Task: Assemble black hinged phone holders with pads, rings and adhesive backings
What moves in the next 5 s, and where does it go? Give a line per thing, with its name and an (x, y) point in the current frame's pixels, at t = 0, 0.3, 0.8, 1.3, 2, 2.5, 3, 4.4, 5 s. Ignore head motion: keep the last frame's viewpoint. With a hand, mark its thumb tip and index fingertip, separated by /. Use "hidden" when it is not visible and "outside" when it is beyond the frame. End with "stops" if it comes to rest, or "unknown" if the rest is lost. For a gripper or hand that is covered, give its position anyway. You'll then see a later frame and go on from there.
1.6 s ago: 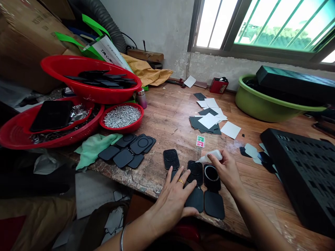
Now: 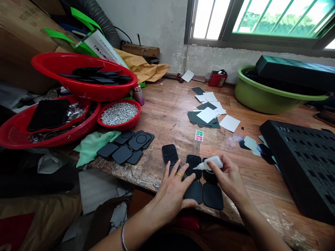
small white glue bottle: (211, 164) (216, 162) (210, 151) (197, 144) (185, 139) (176, 147) (193, 141) (269, 161) (269, 161)
right hand: (209, 161)/(211, 163) (213, 161)/(215, 162) (207, 150)/(211, 150) (198, 140)/(201, 142) (180, 138)/(186, 139) (172, 147)/(177, 146) (189, 138)/(194, 138) (315, 145)/(311, 147) (314, 139)/(309, 135)

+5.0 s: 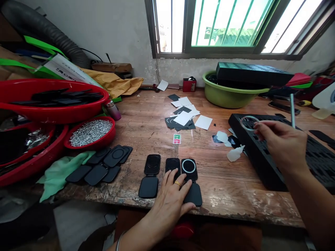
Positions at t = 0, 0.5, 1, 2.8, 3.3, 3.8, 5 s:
silver magnet ring: (250, 123) (173, 164) stops
silver magnet ring: hidden hidden hidden hidden (259, 106) hidden (152, 165)
left hand: (194, 207)/(193, 181) (174, 198)/(174, 179) (172, 194)/(174, 179) unknown
right hand: (256, 126)/(254, 123) (181, 168)/(175, 165) (182, 170)/(175, 170) (246, 109)/(250, 110) (262, 100)/(264, 105) (193, 142)/(193, 146) (158, 164)/(157, 164)

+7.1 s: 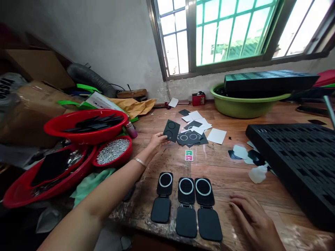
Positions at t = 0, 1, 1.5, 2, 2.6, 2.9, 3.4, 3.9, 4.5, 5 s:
black hinged phone holder: (163, 197) (163, 197) (163, 197) (163, 197) (163, 197) (164, 198) (157, 213) (170, 228) stops
silver magnet ring: (165, 180) (165, 180) (165, 180) (165, 180) (166, 181) (167, 181) (171, 196) hidden hidden hidden
adhesive pad backing sheet: (171, 130) (165, 174) (170, 163) (166, 149) stops
black adhesive pad with embossed circle: (170, 135) (163, 183) (169, 182) (207, 170) (197, 183) (202, 187) (186, 205) (184, 217) stops
black adhesive pad with embossed circle: (173, 125) (172, 165) (171, 155) (165, 145) stops
left hand: (169, 135)/(169, 135) (161, 172)/(157, 181) (160, 163)/(157, 169) (174, 162)/(168, 151) (183, 195)/(177, 175) (167, 210)/(160, 179) (154, 213)/(156, 205) (166, 231)/(170, 220) stops
right hand: (235, 208)/(232, 204) (167, 181)/(162, 176) (177, 190)/(170, 189) (212, 175)/(219, 171) (207, 180)/(211, 186) (211, 185)/(214, 190) (192, 198)/(196, 201) (188, 207)/(190, 207) (188, 208)/(195, 214) (189, 208)/(198, 215)

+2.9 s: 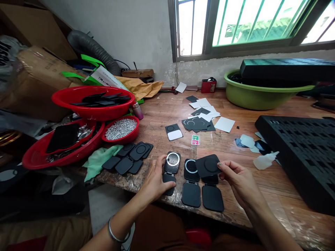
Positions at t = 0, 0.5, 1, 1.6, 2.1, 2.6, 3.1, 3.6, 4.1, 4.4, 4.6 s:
black hinged phone holder: (170, 174) (165, 184) (176, 196) (176, 197) (177, 197) (176, 196) (175, 195) (176, 199) (134, 158) (129, 151) (128, 156)
silver magnet ring: (173, 160) (178, 171) hidden hidden hidden hidden hidden hidden hidden hidden hidden
black adhesive pad with embossed circle: (208, 166) (194, 179) (191, 188) (191, 189) (191, 189) (189, 188) (188, 188) (191, 191) (144, 150) (136, 149) (134, 150)
left hand: (173, 183)/(167, 157) (164, 183)/(164, 177) (174, 197)/(177, 190) (174, 197)/(177, 190) (176, 196)/(179, 190) (178, 189)/(176, 189) (177, 188)/(176, 188) (177, 192)/(179, 190) (136, 157)/(134, 153) (136, 148)/(132, 144) (167, 140)/(161, 138)
right hand: (219, 165)/(219, 169) (201, 173)/(203, 176) (196, 180)/(196, 181) (195, 181)/(201, 187) (197, 181)/(204, 188) (195, 183)/(202, 190) (194, 182)/(200, 190) (193, 188)/(200, 184) (218, 172)/(217, 176) (233, 177)/(232, 179) (234, 176)/(233, 178)

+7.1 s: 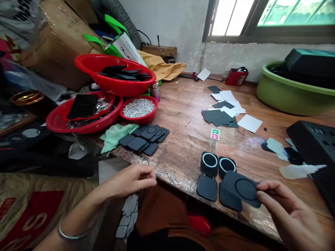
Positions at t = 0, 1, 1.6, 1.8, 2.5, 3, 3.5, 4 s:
black hinged phone holder: (208, 176) (206, 169) (197, 189) (194, 193) (194, 195) stops
silver magnet ring: (210, 160) (211, 156) (210, 174) hidden hidden hidden hidden hidden
black adhesive pad with embossed circle: hidden (241, 178) (216, 183) (212, 187) (210, 190) stops
left hand: (156, 183)/(153, 185) (207, 180)/(203, 146) (202, 193)/(207, 189) (199, 197)/(207, 195) (198, 198)/(206, 197) (200, 200)/(208, 197) (202, 200)/(209, 197) (204, 196)/(208, 198)

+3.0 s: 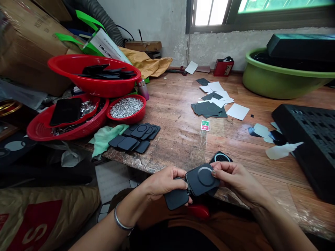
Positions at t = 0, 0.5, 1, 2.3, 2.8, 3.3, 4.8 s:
black hinged phone holder: (187, 186) (187, 186) (187, 186) (182, 191) (125, 139) (127, 135) (127, 135)
black hinged phone holder: (217, 175) (217, 175) (217, 175) (217, 175) (217, 175) (217, 175) (198, 158)
black adhesive pad with embossed circle: (203, 179) (203, 180) (201, 180) (197, 181) (132, 133) (133, 129) (133, 129)
left hand: (190, 189)/(198, 186) (191, 190)/(199, 186) (193, 185)/(198, 187) (187, 191)/(192, 193) (126, 138)/(124, 128) (190, 121)/(188, 121) (194, 169)/(198, 150)
right hand: (211, 171)/(219, 179) (210, 172)/(217, 180) (210, 173)/(215, 181) (202, 169)/(205, 182) unknown

